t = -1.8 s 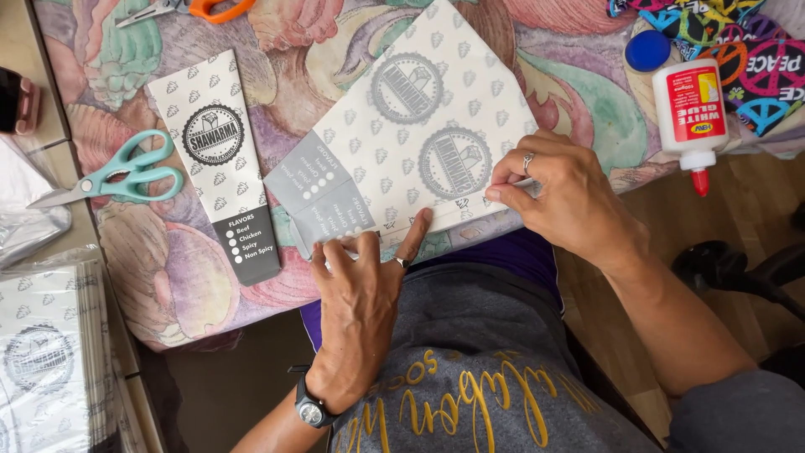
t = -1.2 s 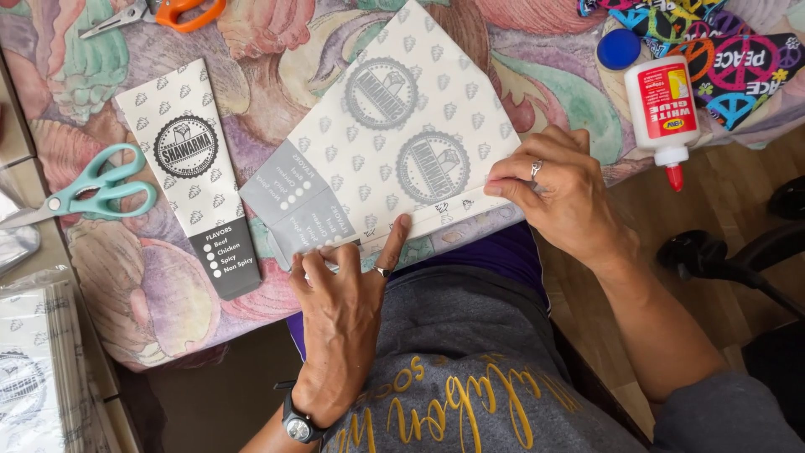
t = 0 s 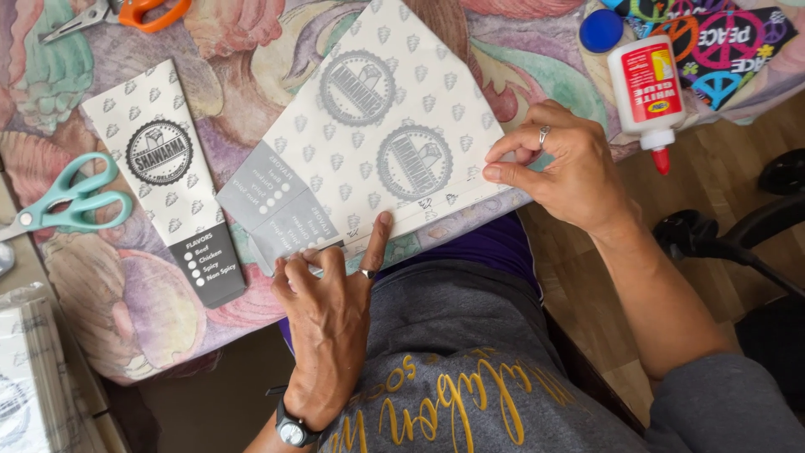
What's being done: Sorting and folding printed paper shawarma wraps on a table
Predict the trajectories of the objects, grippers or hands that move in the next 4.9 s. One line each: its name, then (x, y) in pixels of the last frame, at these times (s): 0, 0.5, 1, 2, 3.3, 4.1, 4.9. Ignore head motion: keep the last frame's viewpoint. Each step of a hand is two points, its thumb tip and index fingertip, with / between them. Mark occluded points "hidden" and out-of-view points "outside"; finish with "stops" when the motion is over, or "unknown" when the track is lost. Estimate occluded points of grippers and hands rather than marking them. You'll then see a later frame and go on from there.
blue bottle cap: (601, 30) (592, 30) (469, 153) (408, 224) (312, 254) (240, 272) (252, 255)
printed paper shawarma wrapper: (370, 138) (367, 138) (346, 143) (351, 145) (325, 168) (326, 163) (341, 154)
left hand: (306, 269)/(387, 217) (310, 268)/(386, 216) (325, 269)/(381, 216) (330, 269)/(379, 217) (351, 274)/(324, 242) (269, 280)/(252, 267) (277, 267)/(242, 258)
right hand: (484, 169)/(490, 154) (559, 72)/(586, 51) (470, 163)/(473, 128) (415, 233)/(412, 207) (316, 262)/(286, 209) (381, 239)/(374, 228) (372, 252)/(374, 232)

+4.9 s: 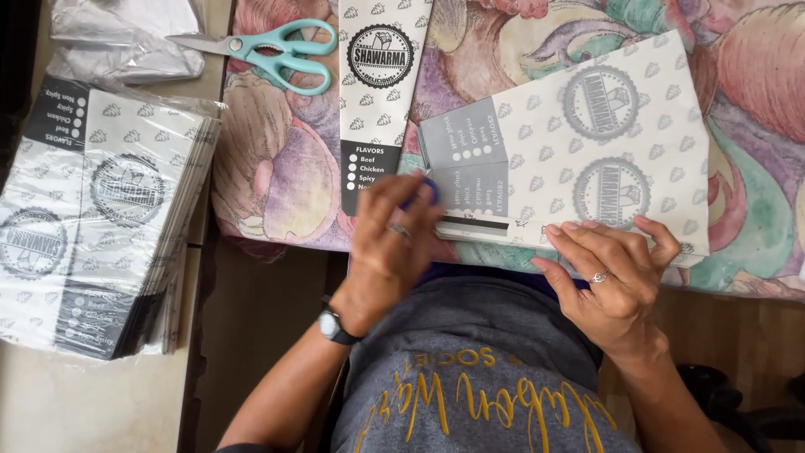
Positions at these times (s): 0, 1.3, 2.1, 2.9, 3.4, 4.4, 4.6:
blue bottle cap: (424, 193) (395, 170) stops
printed paper shawarma wrapper: (569, 154) (572, 157) (565, 140) (563, 147) (569, 167) (585, 171) (582, 171)
left hand: (441, 216)/(435, 192) (511, 253)/(507, 232) (519, 232)/(503, 191) (517, 230)/(502, 190) (477, 204)/(485, 194) (463, 184)/(487, 185) (485, 183)/(499, 183)
right hand: (533, 251)/(549, 235) (566, 208)/(571, 231) (538, 163)/(550, 164) (570, 139)/(572, 130) (537, 190)/(538, 197) (664, 221)/(671, 229) (665, 216)/(670, 227)

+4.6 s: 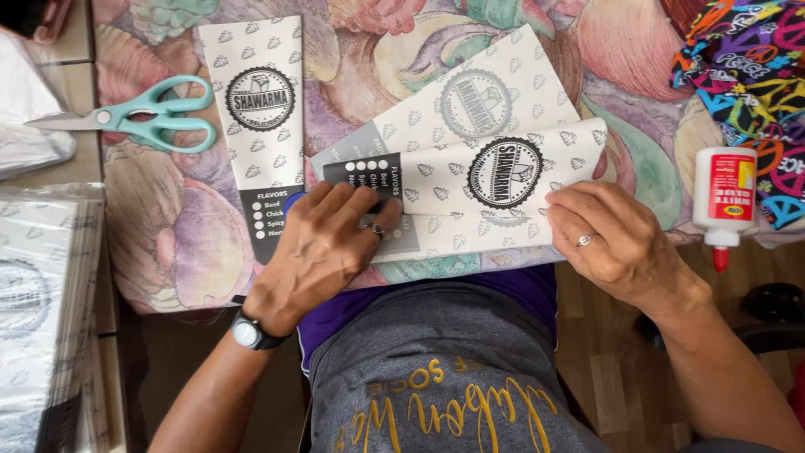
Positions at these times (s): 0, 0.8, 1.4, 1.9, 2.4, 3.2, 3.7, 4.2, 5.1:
blue bottle cap: (294, 203) (294, 203) (294, 203) (364, 166) (319, 177) (340, 167) (605, 144) (583, 211) (582, 118)
printed paper shawarma wrapper: (468, 176) (465, 181) (436, 178) (449, 187) (478, 172) (452, 186) (456, 177) (456, 174) (444, 178)
left hand: (380, 206)/(393, 203) (425, 269)/(408, 215) (460, 269)/(448, 209) (452, 264)/(455, 210) (452, 270)/(453, 208) (454, 267)/(455, 207) (458, 267)/(461, 205) (459, 259)/(461, 203) (448, 254)/(471, 204)
right hand: (553, 202)/(559, 211) (570, 215)/(540, 216) (423, 213)/(416, 195) (348, 185)/(327, 168) (317, 183)/(301, 178) (335, 181)/(325, 175) (585, 162)/(592, 139) (571, 231)/(572, 207) (564, 136)/(563, 115)

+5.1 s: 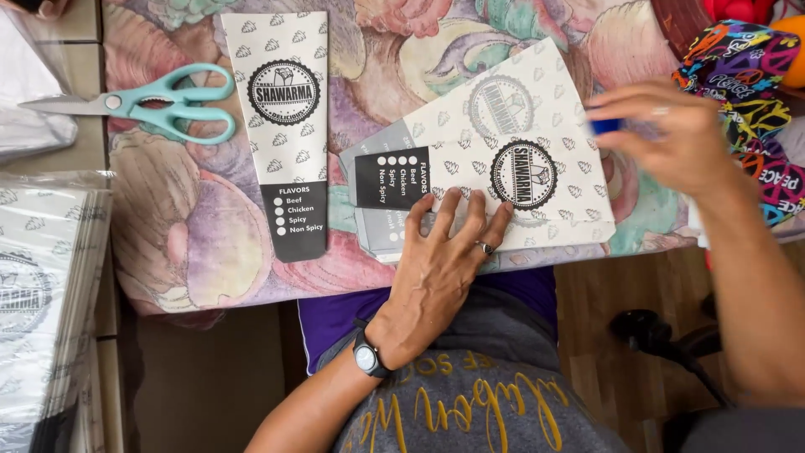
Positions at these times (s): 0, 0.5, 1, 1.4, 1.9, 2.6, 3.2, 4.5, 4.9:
blue bottle cap: (606, 125) (629, 148) (631, 148) (632, 146) (644, 143) stops
printed paper shawarma wrapper: (484, 176) (487, 183) (303, 92) (274, 117) (291, 121) (306, 118) stops
printed paper shawarma wrapper: (478, 126) (478, 126) (478, 126) (478, 126) (478, 126) (478, 126) (497, 158) (506, 156) (505, 156)
left hand: (479, 252)/(507, 203) (489, 223)/(470, 255) (251, 122)/(268, 99) (291, 141)/(259, 137) (330, 167)/(274, 140) (400, 241)/(365, 187) (399, 264)/(374, 202) (406, 260)/(380, 216) (446, 262)/(412, 225)
right hand: (588, 141)/(588, 121) (622, 155)/(628, 142) (624, 157)/(628, 143) (623, 158)/(632, 142) (631, 154)/(645, 125) (555, 258)/(572, 223) (586, 243)/(614, 207) (530, 231)/(535, 233) (535, 227)/(532, 232)

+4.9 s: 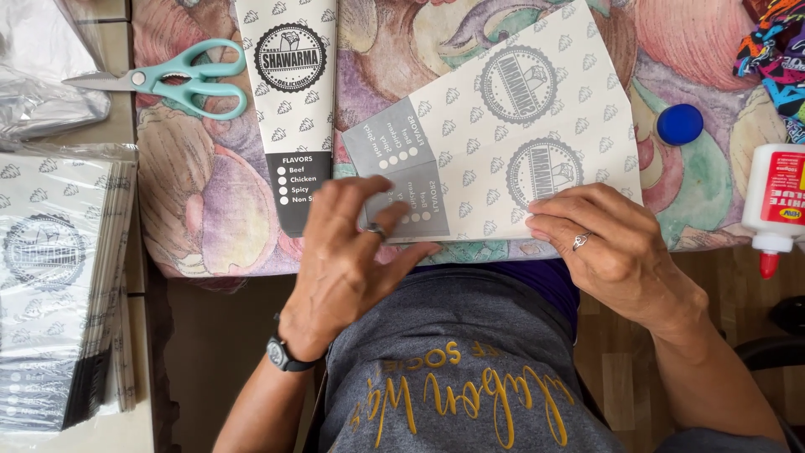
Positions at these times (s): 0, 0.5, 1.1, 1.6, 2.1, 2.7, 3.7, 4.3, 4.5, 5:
left hand: (436, 246)/(402, 207) (449, 238)/(434, 219) (448, 237)/(436, 221) (451, 242)/(433, 226) (444, 227)/(436, 228) (392, 236)/(384, 235) (397, 223)/(386, 236) (389, 226)/(364, 228) (395, 242)/(420, 230) (434, 288)/(433, 233)
right hand: (538, 214)/(534, 220) (537, 215)/(535, 222) (535, 221)/(532, 222) (524, 209)/(534, 215) (471, 230)/(472, 231) (476, 229)/(474, 232) (475, 216)/(473, 222) (476, 220)/(485, 223) stops

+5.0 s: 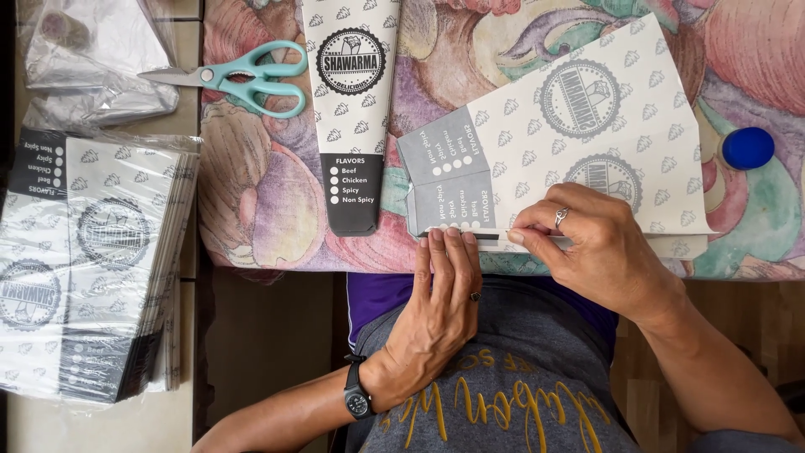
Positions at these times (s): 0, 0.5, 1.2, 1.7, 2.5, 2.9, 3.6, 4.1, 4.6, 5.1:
blue bottle cap: (747, 147) (747, 147) (747, 147) (747, 147) (747, 147) (747, 147) (747, 147) (747, 147) (735, 169) (701, 240)
left hand: (467, 292)/(470, 237) (472, 275)/(489, 237) (483, 274)/(527, 239) (447, 253)/(527, 231) (455, 250)/(552, 234) (450, 254)/(552, 231) (450, 249)/(553, 230) (444, 245)/(555, 232) (453, 252)/(555, 231) (440, 252)/(553, 228)
right hand: (514, 227)/(522, 229) (518, 226)/(530, 230) (561, 231)/(575, 226) (560, 229)/(581, 232) (598, 237)/(608, 232) (626, 240)/(645, 235) (649, 232)/(675, 238) (699, 238)/(710, 229) (709, 182)/(735, 172) (672, 256)/(693, 235)

